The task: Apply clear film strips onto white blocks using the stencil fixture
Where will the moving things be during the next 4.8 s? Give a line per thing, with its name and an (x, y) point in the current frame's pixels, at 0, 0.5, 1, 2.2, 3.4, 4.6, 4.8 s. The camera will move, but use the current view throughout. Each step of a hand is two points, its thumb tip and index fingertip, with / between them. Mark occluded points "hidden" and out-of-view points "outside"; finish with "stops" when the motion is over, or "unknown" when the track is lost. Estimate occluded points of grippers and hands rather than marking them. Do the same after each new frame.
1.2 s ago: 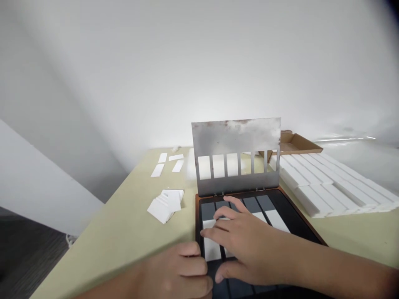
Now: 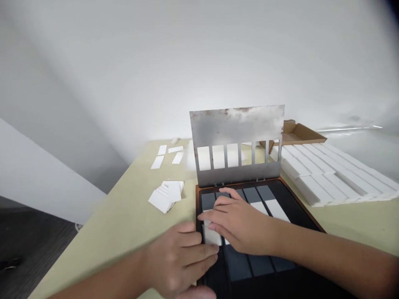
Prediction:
left hand: outside/(221, 259) (216, 276)/(222, 256) (210, 259)/(215, 253) (196, 268)/(211, 249) (198, 250)/(212, 235) (201, 245)/(214, 231) (202, 243)/(213, 229)
right hand: (213, 226)/(201, 223) (213, 236)/(196, 212) (211, 256)/(201, 215) (210, 225)/(203, 218) (212, 225)/(203, 219) (217, 235)/(207, 226) (206, 245)/(205, 225)

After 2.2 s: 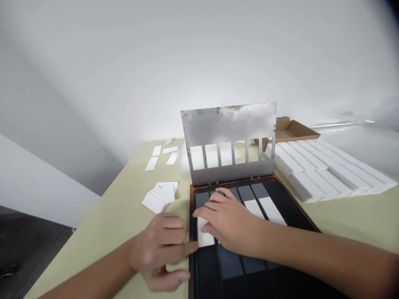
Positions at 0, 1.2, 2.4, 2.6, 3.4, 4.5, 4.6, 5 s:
left hand: (188, 270)/(203, 250) (191, 251)/(205, 235) (195, 246)/(207, 231) (195, 244)/(207, 229) (196, 272)/(206, 243) (195, 287)/(211, 250) (195, 287)/(209, 252) (195, 281)/(210, 251)
right hand: (203, 226)/(197, 219) (206, 225)/(197, 220) (211, 235)/(200, 227) (200, 246)/(199, 226) (213, 227)/(201, 225) (200, 221)/(203, 195) (200, 221)/(205, 197) (208, 216)/(198, 207)

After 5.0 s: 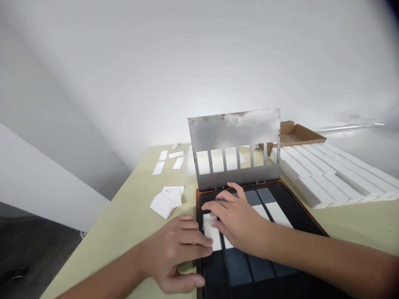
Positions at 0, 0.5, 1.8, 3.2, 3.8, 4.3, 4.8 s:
left hand: (204, 285)/(217, 255) (203, 265)/(212, 252) (208, 276)/(222, 254) outside/(232, 265) outside/(232, 265) outside/(232, 263) outside/(238, 271)
right hand: (214, 220)/(204, 211) (220, 227)/(219, 231) (241, 230)/(242, 235) (236, 245)/(244, 235) (238, 245)/(249, 239) (239, 281)/(249, 239) (246, 228)/(242, 233)

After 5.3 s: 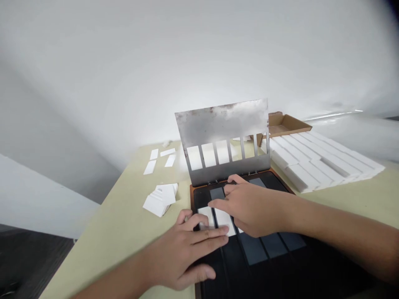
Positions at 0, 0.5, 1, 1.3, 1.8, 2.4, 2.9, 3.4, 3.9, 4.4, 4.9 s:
left hand: (214, 278)/(229, 240) (213, 266)/(227, 238) (216, 293)/(230, 254) (216, 284)/(231, 248) (215, 273)/(230, 241) (219, 287)/(236, 240) (210, 250)/(225, 225) (209, 245)/(221, 224) (210, 295)/(229, 257) (212, 265)/(227, 235) (207, 244)/(223, 225)
right hand: (236, 218)/(216, 208) (233, 242)/(226, 214) (236, 222)/(234, 219) (233, 223)/(233, 217) (235, 224)/(234, 219) (236, 214)/(232, 219) (231, 222)/(230, 215) (226, 231)/(231, 219) (241, 217)/(228, 225) (238, 213)/(233, 218) (227, 236)/(228, 215)

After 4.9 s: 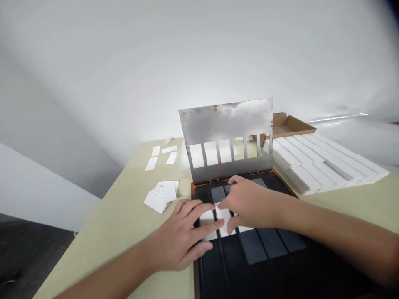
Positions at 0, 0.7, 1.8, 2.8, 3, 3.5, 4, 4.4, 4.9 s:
left hand: (207, 242)/(223, 224) (214, 273)/(226, 243) (212, 259)/(222, 238) (211, 267)/(226, 240) (210, 267)/(225, 240) (211, 267)/(226, 240) (208, 259)/(224, 238) (207, 258)/(224, 236) (208, 262)/(224, 238)
right hand: (227, 235)/(228, 214) (242, 215)/(235, 221) (239, 212)/(235, 218) (220, 213)/(220, 202) (222, 213)/(220, 199) (223, 208)/(217, 207) (226, 215)/(231, 221) (225, 214)/(232, 220) (232, 245)/(238, 250)

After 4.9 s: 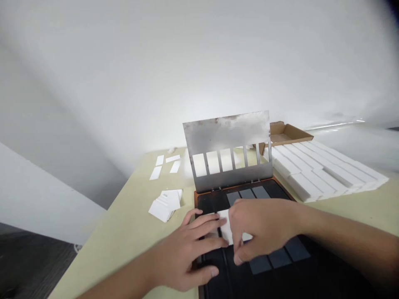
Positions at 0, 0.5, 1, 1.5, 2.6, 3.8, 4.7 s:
left hand: (213, 273)/(229, 247) (230, 247)/(235, 247) (222, 230)/(232, 226) (222, 227)/(235, 225) (230, 244)/(247, 249) (232, 252)/(254, 252) (233, 243)/(256, 241)
right hand: (237, 254)/(243, 260) (248, 226)/(237, 214) (251, 220)/(245, 223) (252, 223)/(244, 223) (250, 237)/(240, 218) (248, 226)/(239, 214) (249, 246)/(239, 218)

